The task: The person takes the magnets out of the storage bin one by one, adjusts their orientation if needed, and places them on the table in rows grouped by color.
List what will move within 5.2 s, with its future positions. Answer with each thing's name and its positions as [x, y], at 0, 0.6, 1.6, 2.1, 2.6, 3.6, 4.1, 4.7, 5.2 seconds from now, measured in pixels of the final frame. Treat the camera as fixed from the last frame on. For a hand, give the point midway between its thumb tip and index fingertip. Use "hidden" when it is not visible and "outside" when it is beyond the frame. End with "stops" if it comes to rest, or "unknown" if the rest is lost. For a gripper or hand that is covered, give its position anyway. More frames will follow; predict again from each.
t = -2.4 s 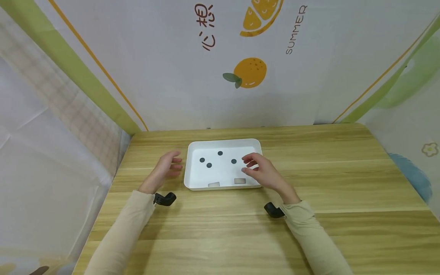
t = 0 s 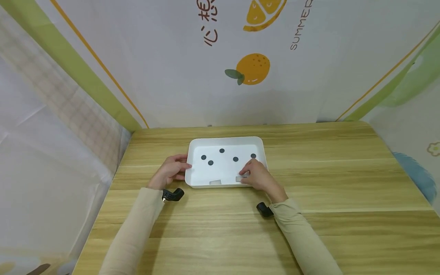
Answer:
silver rectangular magnet: [241, 179] [241, 178] [243, 177] [243, 177] [243, 177] [242, 172] [241, 171] [242, 168] [245, 166]
right hand: [238, 179] [239, 180] [241, 179] [240, 179] [239, 179] [238, 174] [236, 172] [236, 169] [240, 167]

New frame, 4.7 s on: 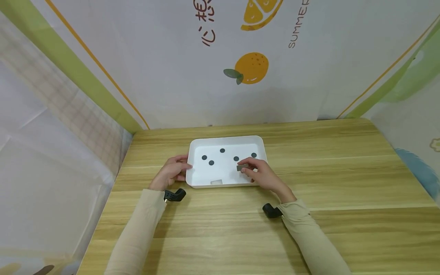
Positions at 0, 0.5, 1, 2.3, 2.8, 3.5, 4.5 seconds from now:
silver rectangular magnet: [242, 167] [245, 165] [253, 160] [278, 151] stops
right hand: [236, 169] [240, 166] [247, 161] [272, 152] [276, 152] [279, 154] [276, 152]

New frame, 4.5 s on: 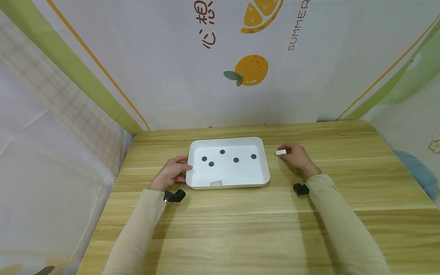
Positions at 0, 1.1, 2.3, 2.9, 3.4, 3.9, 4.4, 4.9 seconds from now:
right hand: [276, 153] [277, 151] [278, 151] [271, 145] [247, 145] [223, 167] [214, 181] [214, 182]

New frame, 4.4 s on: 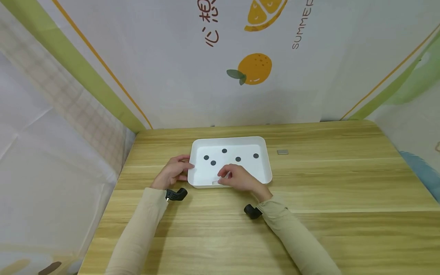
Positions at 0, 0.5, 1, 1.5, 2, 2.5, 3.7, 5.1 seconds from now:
silver rectangular magnet: [217, 183] [217, 183] [217, 183] [218, 181] [221, 179] [221, 178] [222, 177] [221, 172]

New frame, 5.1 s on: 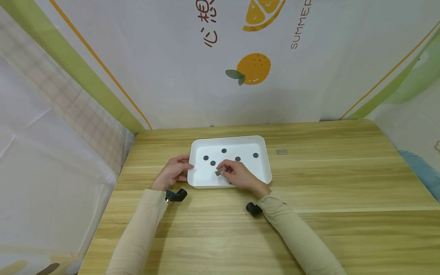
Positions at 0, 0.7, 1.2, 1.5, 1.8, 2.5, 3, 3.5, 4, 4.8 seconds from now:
silver rectangular magnet: [220, 172] [225, 162] [229, 159] [233, 156] [241, 153] [265, 144] [288, 138] [304, 137] [315, 138] [318, 146]
right hand: [216, 172] [219, 164] [223, 160] [227, 157] [235, 155] [261, 145] [283, 139] [299, 138] [308, 138] [313, 147]

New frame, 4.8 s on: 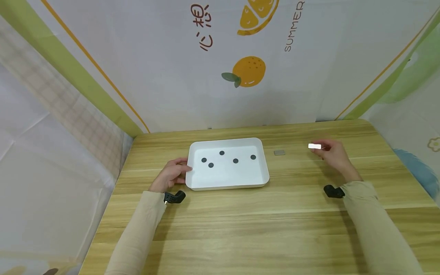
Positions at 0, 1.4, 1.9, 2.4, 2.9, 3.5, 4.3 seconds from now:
right hand: [309, 147] [304, 152] [305, 151] [305, 151] [305, 150] [305, 150] [285, 133]

